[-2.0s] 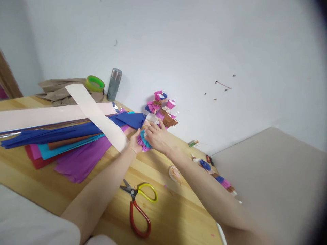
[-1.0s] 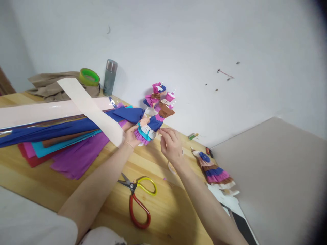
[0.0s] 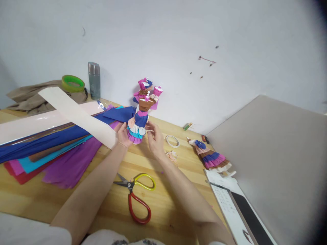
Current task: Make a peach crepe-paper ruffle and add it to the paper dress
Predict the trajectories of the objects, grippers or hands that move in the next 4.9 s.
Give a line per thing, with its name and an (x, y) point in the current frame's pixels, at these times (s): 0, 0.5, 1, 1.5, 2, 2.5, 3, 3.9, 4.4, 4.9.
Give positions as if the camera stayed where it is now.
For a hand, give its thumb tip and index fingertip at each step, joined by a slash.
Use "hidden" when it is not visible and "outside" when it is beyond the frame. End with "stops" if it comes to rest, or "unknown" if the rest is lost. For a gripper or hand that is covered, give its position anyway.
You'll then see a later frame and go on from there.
ruffled paper dress on mini mannequin: (140, 121) (143, 122) (142, 121) (144, 120) (145, 122) (153, 126) (159, 126) (172, 123) (170, 120) (165, 120)
left hand: (127, 123)/(136, 119) (128, 121)/(137, 119) (127, 121)/(138, 119) (128, 122)/(140, 119) (129, 122)/(141, 119) (136, 122)/(145, 119) (133, 124)/(143, 123) (157, 118)/(166, 117) (155, 115)/(163, 113) (149, 113)/(158, 112)
right hand: (148, 133)/(146, 123) (152, 129)/(153, 121) (146, 137)/(142, 130) (143, 143)/(136, 135) (154, 128)/(155, 122) (165, 102)/(168, 101) (181, 113)/(182, 109) (192, 103)/(196, 103) (191, 102)/(195, 102) (186, 100)/(190, 102)

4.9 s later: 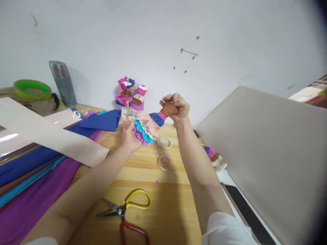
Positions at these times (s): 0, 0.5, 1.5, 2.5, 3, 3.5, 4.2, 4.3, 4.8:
ruffled paper dress on mini mannequin: (153, 124) (147, 123) (151, 127) (155, 134) (154, 134) (150, 132) (150, 130) (152, 131) (152, 133)
left hand: (134, 119)/(145, 116) (130, 119)/(140, 114) (134, 121)/(146, 118) (140, 125)/(151, 124) (138, 125)/(149, 123) (136, 124)/(148, 121) stops
right hand: (172, 100)/(176, 102) (135, 133)/(136, 115) (155, 124)/(153, 125) (154, 123)/(150, 127) (152, 123)/(147, 123) (154, 128)/(150, 131) (155, 126)/(152, 128) (152, 122)/(149, 123) (150, 119)/(145, 120)

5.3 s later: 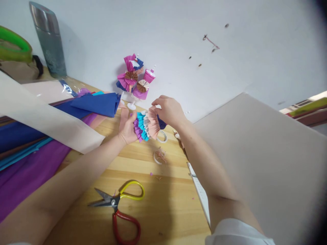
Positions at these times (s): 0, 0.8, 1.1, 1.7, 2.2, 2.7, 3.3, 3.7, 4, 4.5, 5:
ruffled paper dress on mini mannequin: (153, 125) (154, 126) (154, 124) (152, 122) (147, 116) (137, 111) (134, 111) (136, 111) (137, 111) stops
left hand: (137, 111)/(152, 111) (138, 111)/(150, 112) (137, 111)/(151, 112) (134, 109)/(149, 109) (128, 105)/(142, 104) (120, 102)/(137, 100) (116, 102)/(133, 102) unknown
right hand: (157, 108)/(152, 106) (158, 110)/(149, 112) (163, 108)/(154, 107) (163, 99)/(160, 94) (153, 123)/(153, 123) (145, 118)/(145, 121) (140, 120)/(140, 124) (144, 120)/(145, 124) (143, 122)/(145, 125) (145, 122)/(147, 123) (136, 120)/(137, 126)

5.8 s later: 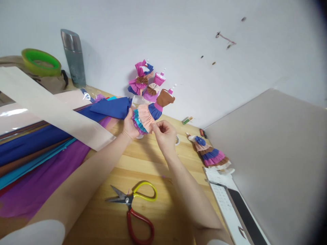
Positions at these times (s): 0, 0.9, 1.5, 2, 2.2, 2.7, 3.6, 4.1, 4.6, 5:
ruffled paper dress on mini mannequin: (151, 114) (152, 114) (151, 114) (150, 114) (150, 115) (150, 116) (152, 117) (157, 117) stops
left hand: (131, 108)/(146, 105) (132, 108)/(148, 105) (132, 108)/(147, 105) (132, 107)/(149, 105) (132, 107)/(150, 105) (132, 108)/(149, 106) (132, 108)/(151, 106) (136, 108)/(151, 108) (143, 111)/(152, 109) (144, 112)/(151, 109)
right hand: (153, 125)/(155, 131) (153, 124)/(155, 131) (155, 124)/(156, 129) (154, 122)/(156, 126) (153, 122)/(157, 123) (156, 124)/(156, 126) (152, 124)/(149, 111) (172, 123)/(175, 113) (170, 120)/(172, 120) (163, 123)/(165, 122)

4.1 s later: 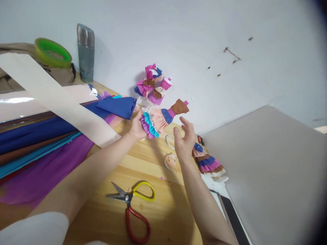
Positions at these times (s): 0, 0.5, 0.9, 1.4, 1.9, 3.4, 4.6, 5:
left hand: (142, 109)/(157, 110) (149, 112)/(157, 111) (149, 113)/(156, 111) (148, 112)/(157, 109) (148, 112)/(157, 110) (148, 112)/(158, 110) (146, 110)/(157, 109) (145, 109)/(156, 108)
right hand: (177, 127)/(181, 117) (175, 124)/(176, 124) (169, 125)/(169, 125) (167, 126)/(168, 129) (165, 114)/(167, 118) (164, 128)/(167, 130) (165, 127)/(169, 130) (164, 125)/(168, 127)

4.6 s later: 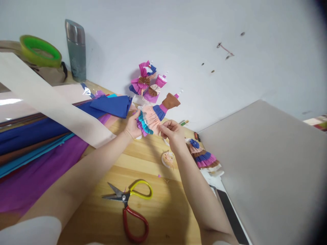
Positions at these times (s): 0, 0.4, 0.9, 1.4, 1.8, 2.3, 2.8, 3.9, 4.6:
ruffled paper dress on mini mannequin: (156, 116) (155, 116) (154, 115) (153, 115) (153, 115) (160, 119) (162, 118) (167, 120) (175, 132)
left hand: (141, 109)/(152, 107) (140, 108)/(151, 107) (139, 108)/(151, 106) (138, 107)/(149, 105) (138, 107)/(150, 105) (152, 116)/(153, 112) (151, 116)/(153, 113) (158, 119)/(162, 113) (156, 110)/(157, 117)
right hand: (160, 125)/(164, 128) (159, 124)/(164, 125) (158, 124)/(161, 122) (161, 123)/(163, 121) (162, 119)/(163, 122) (174, 102)/(171, 103) (178, 101)/(174, 101) unknown

